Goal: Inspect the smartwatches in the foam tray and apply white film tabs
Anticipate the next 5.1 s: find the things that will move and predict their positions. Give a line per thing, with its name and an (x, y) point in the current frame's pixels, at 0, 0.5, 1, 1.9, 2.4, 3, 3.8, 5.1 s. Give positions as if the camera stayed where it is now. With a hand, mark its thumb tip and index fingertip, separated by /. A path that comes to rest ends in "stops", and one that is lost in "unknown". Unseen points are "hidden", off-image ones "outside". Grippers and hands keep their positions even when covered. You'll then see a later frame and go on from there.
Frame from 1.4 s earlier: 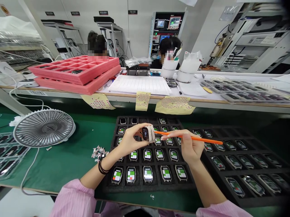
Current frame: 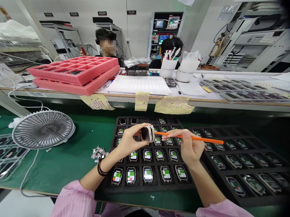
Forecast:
orange plastic stick: (189, 137) (190, 138) (192, 141) (167, 130) (171, 126) (156, 119) (163, 118) (167, 124)
smartwatch with dark screen: (146, 134) (146, 135) (146, 135) (149, 134) (156, 128) (152, 121) (153, 121) hidden
smartwatch with dark screen: (152, 133) (153, 134) (153, 134) (146, 132) (140, 125) (142, 120) (142, 121) hidden
smartwatch with green-white screen: (121, 130) (121, 130) (121, 130) (121, 130) hidden hidden (123, 129) (141, 127)
smartwatch with green-white screen: (162, 121) (162, 121) (162, 121) (162, 121) hidden hidden (161, 121) (155, 127)
left hand: (149, 140)/(151, 126) (150, 142)/(152, 127) (150, 142)/(152, 127) (152, 142)/(152, 126) (144, 131)/(141, 119) (145, 123)/(144, 116) (125, 126)/(122, 127) (142, 122)/(141, 122)
right hand: (184, 132)/(169, 138) (183, 134)/(168, 137) (183, 135)/(168, 138) (151, 134)/(159, 131) (159, 127)/(163, 127) (151, 116)/(152, 114) (157, 117)/(158, 115) (156, 123)/(151, 121)

